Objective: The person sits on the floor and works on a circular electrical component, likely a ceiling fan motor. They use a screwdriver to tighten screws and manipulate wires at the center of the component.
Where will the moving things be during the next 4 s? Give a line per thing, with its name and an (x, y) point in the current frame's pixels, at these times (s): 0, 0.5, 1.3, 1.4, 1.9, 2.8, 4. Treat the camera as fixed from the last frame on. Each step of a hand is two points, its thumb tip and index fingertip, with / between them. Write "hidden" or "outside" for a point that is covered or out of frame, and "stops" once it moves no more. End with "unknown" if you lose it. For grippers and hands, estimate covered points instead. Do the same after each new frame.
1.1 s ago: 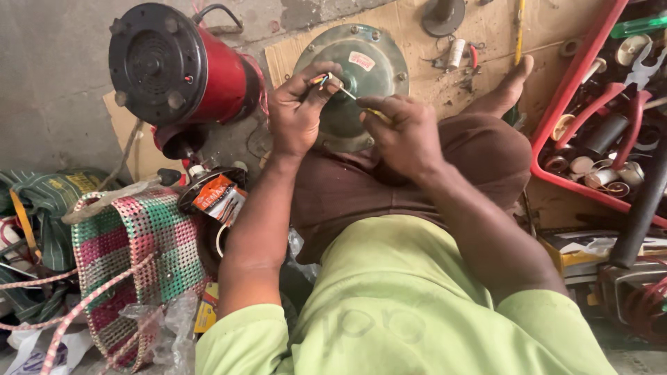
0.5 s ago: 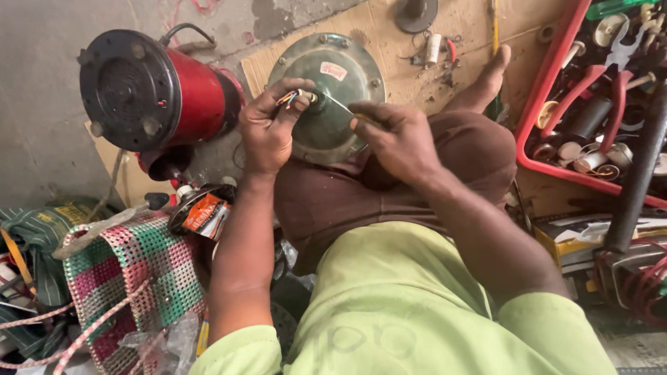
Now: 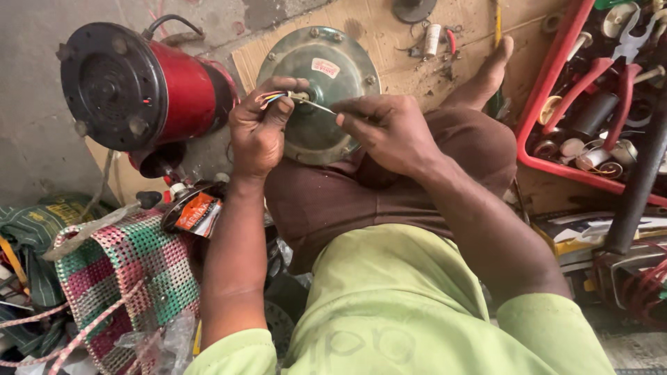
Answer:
small yellow-handled screwdriver: (338, 115) (326, 119) (328, 122) (326, 124) (325, 122) (339, 97) (344, 88)
left hand: (288, 102)/(289, 83) (296, 101)/(284, 81) (296, 99)/(288, 78) (298, 99)/(289, 79) (296, 98)/(286, 81) (292, 103)/(290, 83) (304, 94)/(297, 76)
right hand: (343, 120)/(337, 108) (326, 127)/(322, 113) (327, 132)/(324, 115) (323, 130)/(319, 115) (328, 123)/(319, 121) (341, 104)/(342, 90) (355, 100)/(344, 81)

